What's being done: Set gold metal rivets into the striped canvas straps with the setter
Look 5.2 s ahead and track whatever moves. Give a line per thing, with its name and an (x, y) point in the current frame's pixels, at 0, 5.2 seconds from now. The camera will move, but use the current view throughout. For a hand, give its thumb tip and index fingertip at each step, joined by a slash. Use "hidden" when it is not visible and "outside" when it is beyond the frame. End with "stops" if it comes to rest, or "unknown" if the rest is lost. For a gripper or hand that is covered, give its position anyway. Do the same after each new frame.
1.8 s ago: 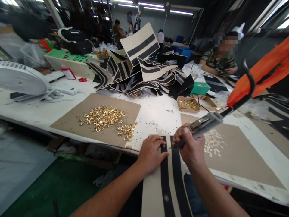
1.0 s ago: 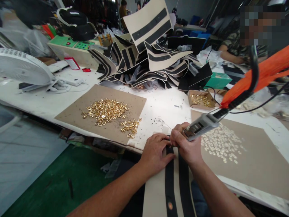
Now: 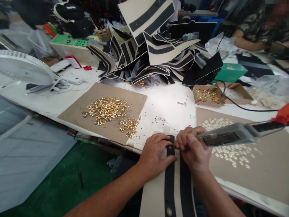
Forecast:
gray electric screwdriver: (221, 136) (231, 163)
beige panel with black stripes: (168, 186) (275, 30)
left hand: (176, 159)/(174, 147) (152, 145)/(156, 142)
right hand: (187, 134)/(191, 142) (263, 91)/(251, 70)

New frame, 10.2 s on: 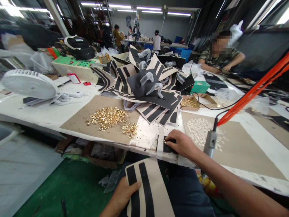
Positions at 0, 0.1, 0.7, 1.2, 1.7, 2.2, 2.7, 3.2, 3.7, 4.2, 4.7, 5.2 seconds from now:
beige panel with black stripes: (147, 192) (147, 193) (158, 213) (170, 208) (174, 183) (172, 171) (170, 167) (169, 163) (172, 169) (171, 166) (171, 167) (172, 174)
left hand: (142, 181)/(143, 176) (142, 183)/(143, 177) (150, 185)/(151, 175) (163, 171)/(162, 165) (167, 143)/(166, 142) (165, 138)/(166, 138) (165, 137)/(166, 136) (163, 137)/(164, 133) (169, 145)/(169, 138) (167, 143)/(168, 137) (167, 143)/(168, 137) (167, 146)/(167, 139)
right hand: (168, 142)/(166, 142) (168, 141)/(167, 143) (174, 152)/(171, 147) (169, 168)/(166, 166) (172, 142)/(173, 145) (171, 138)/(171, 138) (170, 138)/(170, 139) (169, 138)/(170, 137) (170, 138)/(170, 136) (220, 151)/(217, 150) (214, 150)/(211, 151) (216, 150)/(217, 154)

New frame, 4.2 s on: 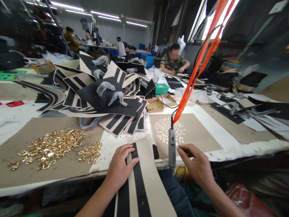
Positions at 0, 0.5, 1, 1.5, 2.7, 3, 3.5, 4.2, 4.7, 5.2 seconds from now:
gray electric screwdriver: (172, 148) (172, 148) (172, 148) (172, 148) (172, 148) (172, 148) (148, 130) (140, 133) (137, 133) (140, 131)
beige panel with black stripes: (141, 184) (141, 185) (142, 193) (140, 197) (142, 196) (142, 195) (140, 194) (139, 194) (136, 188) (139, 194)
left hand: (135, 157)/(135, 150) (135, 158)/(135, 150) (136, 161)/(135, 153) (137, 163)/(135, 154) (137, 163)/(135, 154) (136, 163)/(136, 155) (138, 164)/(136, 155) (138, 163)/(136, 154) (138, 161)/(134, 154) (139, 166)/(135, 156)
right hand: (178, 150)/(177, 149) (178, 148)/(177, 148) (179, 147)/(181, 150) (135, 157)/(135, 160) (161, 152)/(167, 145) (165, 156)/(170, 154) (131, 135)/(137, 138) (124, 144)/(130, 147) (122, 147)/(129, 148) (125, 140)/(132, 146)

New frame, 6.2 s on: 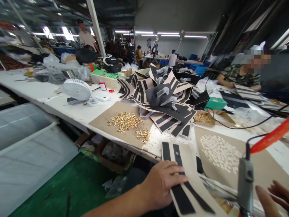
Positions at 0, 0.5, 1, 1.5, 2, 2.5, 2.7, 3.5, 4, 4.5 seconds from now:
beige panel with black stripes: (186, 180) (172, 185) (153, 186) (156, 184) (159, 185) (159, 183) (159, 183) (160, 181) (169, 173) (184, 199)
gold ring fitting: hidden hidden (144, 142) (179, 140) (176, 149) (177, 150) (177, 150) (179, 152) stops
left hand: (184, 193)/(189, 179) (161, 183)/(168, 175) (146, 184)/(153, 181) (150, 180)/(153, 181) (152, 183)/(153, 181) (152, 181)/(153, 180) (153, 180)/(153, 180) (156, 182)/(155, 175) (184, 201)/(172, 173) (174, 186)/(164, 164)

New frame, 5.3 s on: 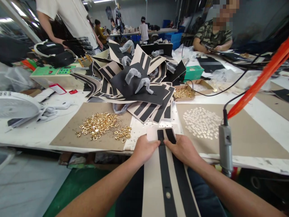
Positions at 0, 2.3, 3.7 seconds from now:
beige panel with black stripes: (167, 178) (169, 161) (166, 169)
left hand: (159, 141)/(158, 137) (162, 142)/(161, 135) (163, 150)/(162, 141)

